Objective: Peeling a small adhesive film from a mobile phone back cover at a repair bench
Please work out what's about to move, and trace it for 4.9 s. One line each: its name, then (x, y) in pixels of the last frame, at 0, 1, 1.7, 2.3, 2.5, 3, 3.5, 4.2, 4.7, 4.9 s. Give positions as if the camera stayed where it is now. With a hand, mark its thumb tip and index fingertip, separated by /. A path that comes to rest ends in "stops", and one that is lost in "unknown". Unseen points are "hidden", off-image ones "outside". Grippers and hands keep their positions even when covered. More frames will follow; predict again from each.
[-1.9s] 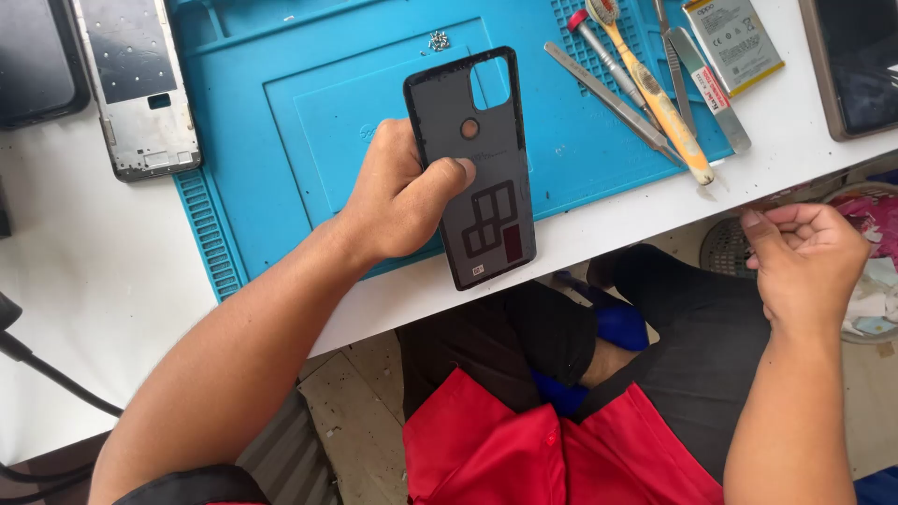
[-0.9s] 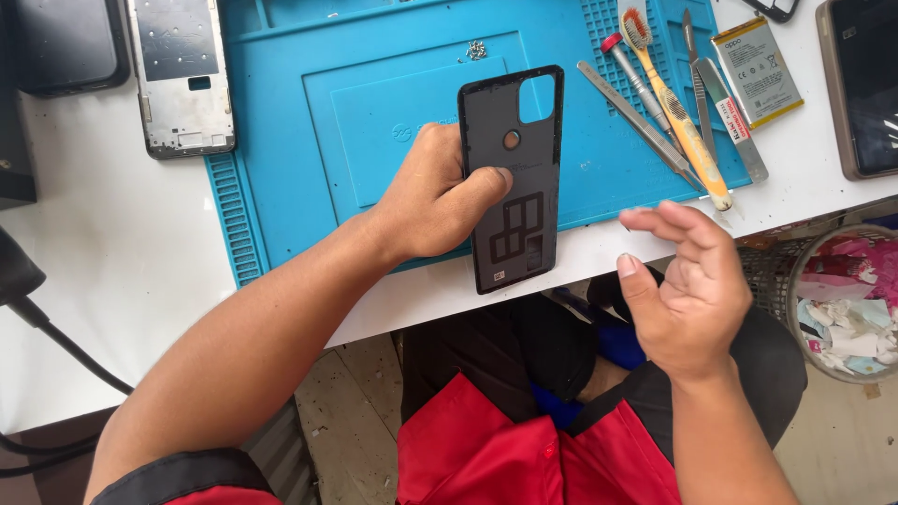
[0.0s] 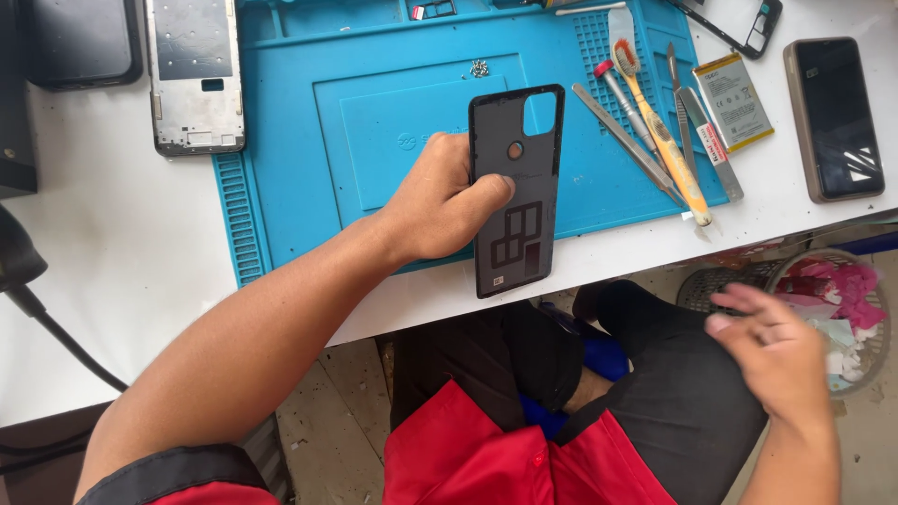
black phone back cover: (515, 191) (515, 180) (516, 182) (530, 205) (530, 209) (522, 194) (530, 207) (521, 191) (528, 211) (521, 201)
left hand: (504, 183)/(474, 190) (500, 174)/(477, 184) (499, 170)/(478, 178) (518, 192)/(487, 206) (521, 197)/(488, 208) (515, 177)/(489, 197) (520, 192)/(488, 207) (516, 173)/(488, 195) (518, 193)/(484, 207) (515, 183)/(484, 201)
right hand: (711, 326)/(725, 292) (765, 264)/(785, 237) (549, 167)/(551, 164) (552, 166)/(558, 185) (557, 168)/(562, 187) (564, 169)/(560, 197) (557, 165)/(560, 183) (560, 162)/(556, 167) (553, 167)/(561, 180) (564, 166)/(557, 180)

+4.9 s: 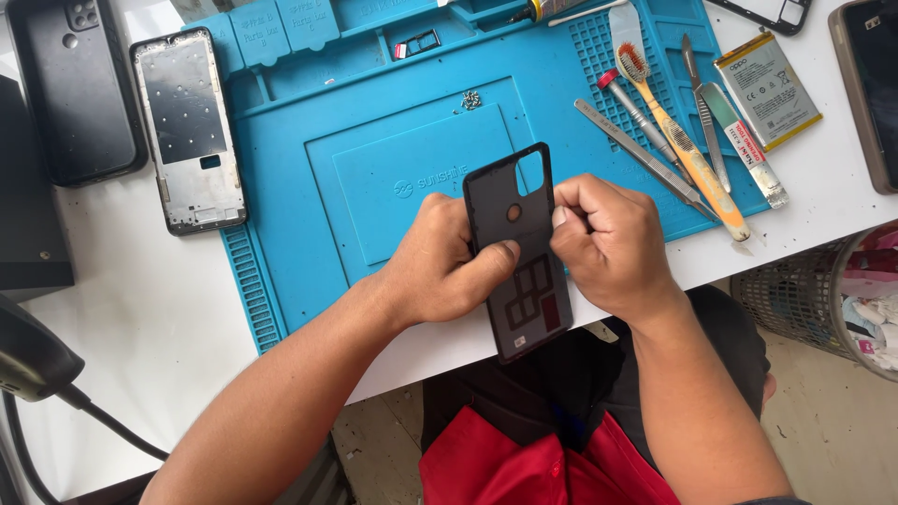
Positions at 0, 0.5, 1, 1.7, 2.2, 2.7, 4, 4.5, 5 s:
black phone back cover: (519, 254) (515, 243) (530, 272) (523, 262) (530, 275) (530, 268) (538, 271) (541, 276) (548, 250)
left hand: (509, 240)/(477, 264) (510, 229)/(478, 259) (525, 257)/(486, 274) (519, 249)/(483, 273) (529, 264)/(488, 276) (527, 256)/(491, 278) (539, 262)/(493, 281) (548, 252)/(496, 278) (558, 231)/(507, 271)
right hand: (564, 208)/(558, 223) (561, 202)/(555, 203) (557, 219)/(567, 236) (559, 222)/(567, 239) (562, 222)/(570, 241) (569, 226)/(576, 243) (575, 221)/(578, 240) (575, 223)/(578, 241) (597, 200)/(583, 208)

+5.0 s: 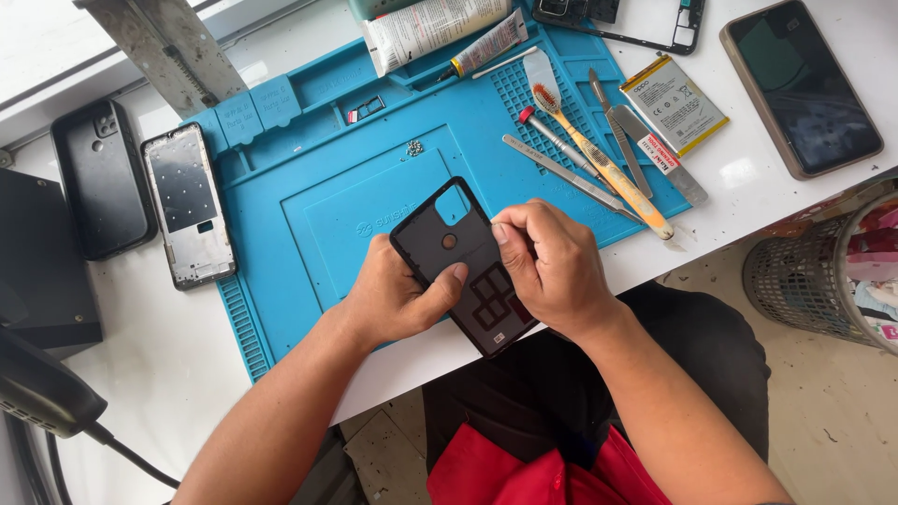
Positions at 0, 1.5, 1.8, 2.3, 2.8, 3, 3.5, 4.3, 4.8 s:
black phone back cover: (467, 268) (453, 269) (456, 270) (466, 275) (466, 281) (463, 283) (459, 287) (468, 288) (467, 287)
left hand: (468, 252)/(434, 290) (455, 255)/(423, 290) (447, 269)/(420, 280) (455, 276)/(422, 283) (458, 280)/(416, 288) (453, 280)/(430, 288) (453, 282)/(426, 280) (449, 263)/(426, 285) (442, 262)/(421, 282)
right hand: (504, 221)/(498, 230) (516, 225)/(535, 226) (578, 316)/(589, 342) (541, 387)/(577, 403) (685, 309)/(715, 283) (701, 311)/(717, 356) (496, 256)/(504, 209) (502, 242)/(512, 256) (519, 236)/(519, 255)

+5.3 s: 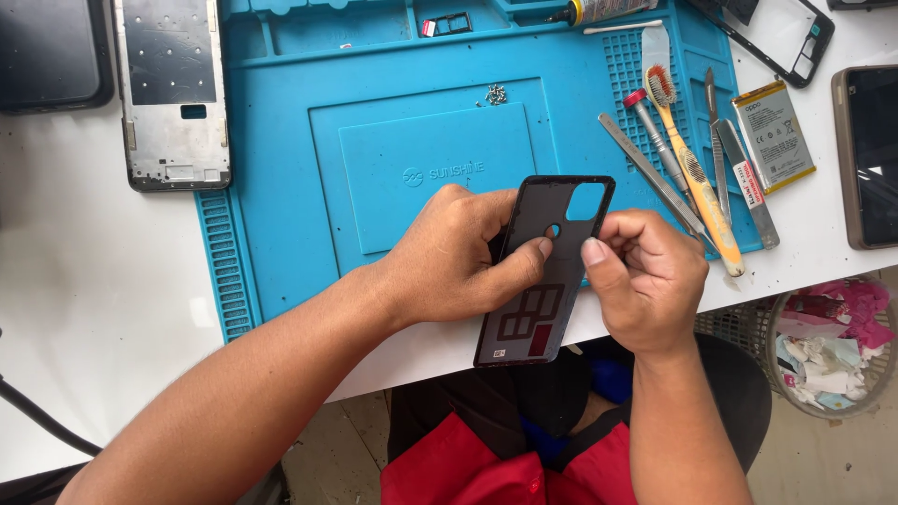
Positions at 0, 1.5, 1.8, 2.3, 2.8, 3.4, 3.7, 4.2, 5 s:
black phone back cover: (543, 272) (543, 295) (548, 297) (553, 296) (548, 284) (551, 300) (552, 302) (545, 298) (546, 314)
left hand: (545, 238)/(512, 259) (547, 266)/(504, 270) (546, 266)/(506, 272) (550, 270)/(509, 276) (549, 253)/(510, 265) (552, 275)/(509, 275) (553, 282)/(512, 279) (552, 272)/(509, 275) (549, 287)/(510, 283)
right hand: (596, 236)/(595, 244) (588, 241)/(602, 268) (592, 239)/(602, 264) (597, 242)/(598, 261) (619, 243)/(597, 258) (593, 239)/(602, 257) (596, 242)/(593, 257) (605, 240)/(598, 255) (588, 245)/(595, 270)

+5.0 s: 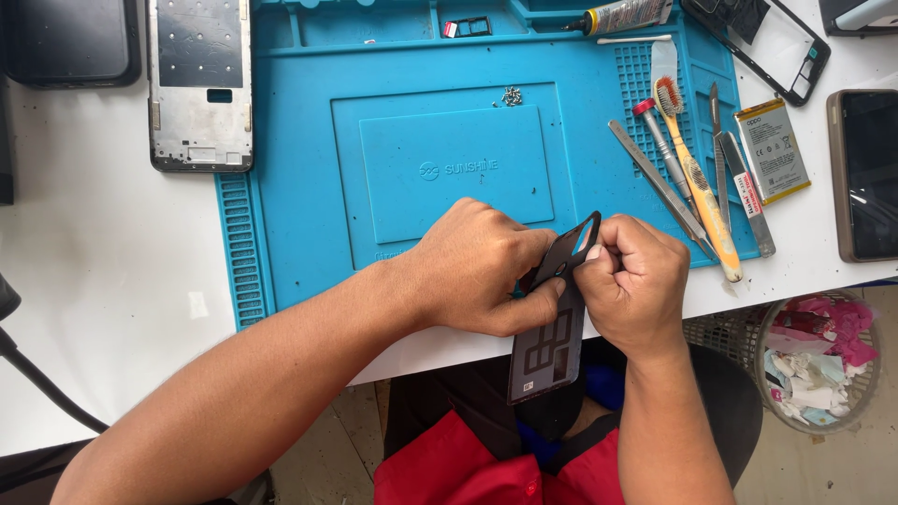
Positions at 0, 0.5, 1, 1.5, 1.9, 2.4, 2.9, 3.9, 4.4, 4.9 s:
black phone back cover: (554, 307) (551, 295) (554, 299) (559, 302) (555, 288) (551, 309) (552, 293) (554, 294) (540, 296) (541, 276)
left hand: (560, 280)/(522, 275) (562, 266)/(519, 268) (561, 270)/(520, 269) (562, 274)/(523, 273) (561, 259)/(521, 264) (560, 276)/(521, 274) (561, 253)/(517, 261) (556, 260)/(514, 256) (552, 249)/(512, 252) (545, 226)/(513, 234)
right hand: (596, 243)/(602, 268) (612, 243)/(590, 254) (608, 242)/(596, 258) (609, 239)/(595, 255) (613, 232)/(606, 246) (603, 239)/(600, 258) (610, 230)/(605, 241) (601, 241)/(608, 254) (586, 245)/(600, 268) (578, 253)/(592, 272)

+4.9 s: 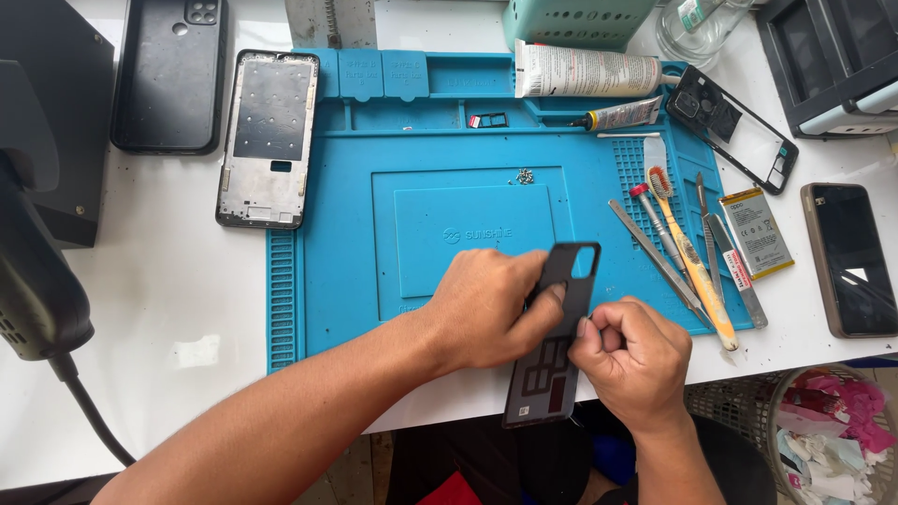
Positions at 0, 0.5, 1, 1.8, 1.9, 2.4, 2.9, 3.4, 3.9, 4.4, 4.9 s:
black phone back cover: (551, 335) (556, 340) (561, 340) (560, 330) (559, 330) (560, 334) (546, 342) (544, 360) (546, 354) (545, 363) (550, 362)
left hand: (556, 290)/(527, 295) (562, 300)/(524, 301) (565, 289)/(535, 304) (563, 287)/(544, 302) (561, 286)/(541, 303) (561, 292)/(537, 305) (559, 310)/(538, 320) (567, 328)/(531, 333) (559, 322)/(545, 334) (564, 334)/(554, 344) (564, 333)/(561, 346)
right hand: (585, 316)/(599, 335) (623, 322)/(618, 352) (619, 331)/(609, 338) (515, 494)/outside (579, 471)/(573, 458) (704, 422)/(696, 420) (600, 298)/(599, 279) (590, 308)/(593, 283) (610, 315)/(607, 274) (599, 315)/(604, 291) (616, 324)/(608, 287)

